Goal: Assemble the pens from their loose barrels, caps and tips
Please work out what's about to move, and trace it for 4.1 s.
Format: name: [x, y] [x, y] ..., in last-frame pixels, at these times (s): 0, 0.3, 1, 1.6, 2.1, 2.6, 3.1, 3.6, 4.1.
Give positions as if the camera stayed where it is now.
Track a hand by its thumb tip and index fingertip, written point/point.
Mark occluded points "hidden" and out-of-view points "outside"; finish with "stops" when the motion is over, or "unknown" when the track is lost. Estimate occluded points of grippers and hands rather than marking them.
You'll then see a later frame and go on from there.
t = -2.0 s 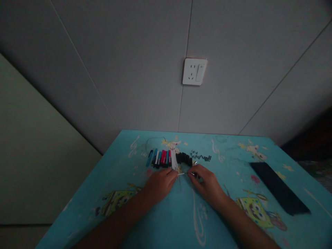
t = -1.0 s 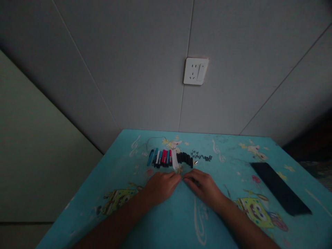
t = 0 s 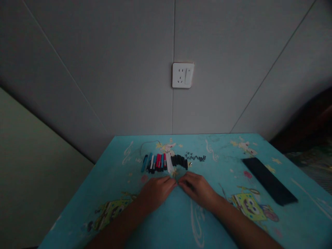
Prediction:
left hand: [174, 186]/[172, 187] [173, 184]/[173, 185] [174, 187]/[175, 187] [174, 185]/[175, 185] [173, 182]/[175, 179] [174, 182]/[173, 181] [175, 185]/[175, 183] stops
right hand: [182, 185]/[180, 186] [183, 183]/[180, 183] [199, 163]/[196, 160] [194, 169]/[189, 165] [183, 181]/[180, 180] [184, 180]/[182, 180] [184, 182]/[182, 184] [187, 178]/[185, 180] [185, 180]/[183, 183]

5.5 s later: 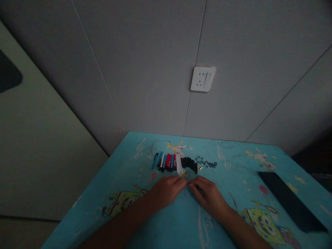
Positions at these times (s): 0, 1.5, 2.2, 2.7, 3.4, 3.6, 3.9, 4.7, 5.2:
black pen grip section: hidden hidden hidden [200, 170] [191, 172] [191, 173] [191, 176] [187, 184] [187, 185]
left hand: [184, 188]/[183, 189] [157, 160]/[154, 158] [169, 164]/[170, 166] [176, 172]/[176, 174] [178, 176]/[178, 177] [179, 177]/[179, 179] [180, 181]/[178, 182] [185, 188]/[185, 185] [185, 190]/[186, 186]
right hand: [192, 187]/[189, 189] [195, 185]/[190, 186] [193, 171]/[194, 164] [202, 171]/[199, 166] [200, 176]/[194, 170] [199, 177]/[193, 170] [197, 179]/[191, 175] [192, 184]/[191, 191] [191, 186]/[191, 191]

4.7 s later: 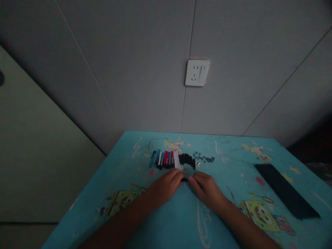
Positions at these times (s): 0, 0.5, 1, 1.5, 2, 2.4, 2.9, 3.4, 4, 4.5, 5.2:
red pen barrel: hidden [181, 181] [182, 183] [181, 181] [180, 179] [180, 179] [179, 165] [181, 170] [181, 167] [182, 169] [182, 170]
black pen grip section: [185, 180] [186, 180] [187, 182] [186, 181] [187, 179] [188, 179] [192, 170] [193, 173] [193, 170] stops
left hand: [183, 183]/[184, 181] [184, 185]/[185, 181] [183, 186]/[182, 183] [184, 186]/[183, 182] [181, 181]/[177, 182] [181, 181]/[176, 181] [168, 160]/[176, 160] [171, 165]/[177, 165] [170, 163]/[174, 162] [172, 166]/[174, 164] [176, 168]/[179, 167]
right hand: [190, 180]/[189, 186] [190, 181]/[190, 186] [191, 179]/[192, 188] [190, 180]/[194, 188] [191, 180]/[193, 187] [191, 183]/[188, 181] [196, 173]/[193, 175] [195, 175]/[191, 175] [195, 173]/[192, 172] [197, 171]/[193, 169] [197, 172]/[193, 169]

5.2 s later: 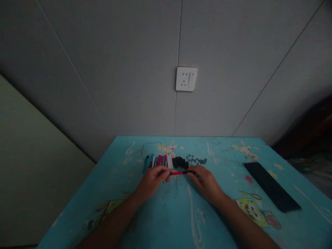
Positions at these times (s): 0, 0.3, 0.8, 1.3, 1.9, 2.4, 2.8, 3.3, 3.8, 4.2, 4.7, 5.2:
red pen barrel: [175, 174] [171, 170] [169, 166] [171, 167] [170, 169] [170, 171] [167, 169] [167, 178] [169, 173] [165, 177] [168, 180] [169, 184]
black pen grip section: [186, 172] [183, 169] [181, 165] [183, 167] [184, 172] [183, 175] [180, 177] [178, 194] [173, 187] [167, 192] [168, 196] [168, 203]
silver pen tip: hidden hidden [195, 162] [191, 166] [192, 169] hidden hidden hidden hidden [168, 202] [169, 206] [167, 215]
left hand: [170, 172]/[172, 171] [166, 168]/[169, 167] [165, 167]/[165, 165] [166, 168]/[167, 167] [167, 172]/[168, 167] [167, 171]/[166, 167] [163, 167]/[159, 157] [163, 171]/[163, 164] [166, 169]/[161, 155] [165, 169]/[164, 156] [167, 171]/[167, 159] [168, 175]/[170, 163]
right hand: [190, 175]/[187, 173] [200, 164]/[197, 161] [198, 165]/[196, 163] [194, 168]/[192, 165] [193, 170]/[191, 179] [190, 174]/[190, 183] [185, 181]/[182, 187] [183, 198]/[181, 222] [175, 193]/[173, 207] [182, 184]/[185, 195] [179, 189]/[182, 198] [179, 191]/[180, 199]

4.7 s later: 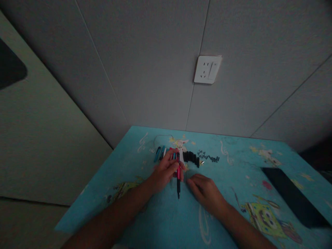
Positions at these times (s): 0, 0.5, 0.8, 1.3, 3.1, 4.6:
red pen barrel: [179, 172] [180, 175] [180, 172] [178, 173] [244, 143] [245, 143]
black pen grip section: [178, 187] [177, 193] [177, 189] [176, 192] hidden [248, 151]
silver pen tip: [178, 196] [177, 204] [176, 198] [176, 202] hidden hidden
right hand: [189, 182]/[191, 191] [189, 184]/[189, 192] [188, 185]/[189, 192] [189, 184]/[190, 193] [248, 147]/[250, 150] [220, 165]/[216, 162]

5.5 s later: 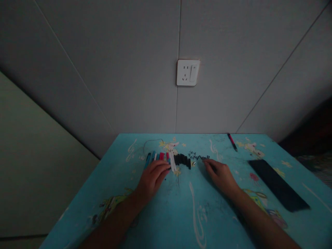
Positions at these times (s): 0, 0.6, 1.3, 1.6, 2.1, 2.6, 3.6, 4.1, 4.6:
blue pen barrel: [173, 170] [179, 179] [185, 182] [179, 179] [178, 178] [179, 179] [186, 176] [183, 180] [184, 181]
left hand: [166, 172]/[171, 166] [171, 175]/[176, 172] [180, 187]/[184, 181] [177, 182]/[180, 177] [175, 181]/[180, 176] [175, 181]/[181, 176] [176, 181]/[183, 172] [180, 185]/[180, 183] [181, 186]/[181, 183]
right hand: [206, 165]/[201, 162] [186, 184]/[185, 185] [190, 184]/[185, 177] [203, 162]/[200, 160] [203, 159]/[203, 161] [203, 157]/[204, 159] [199, 168]/[196, 168] [204, 166]/[202, 166] [190, 184]/[185, 179]

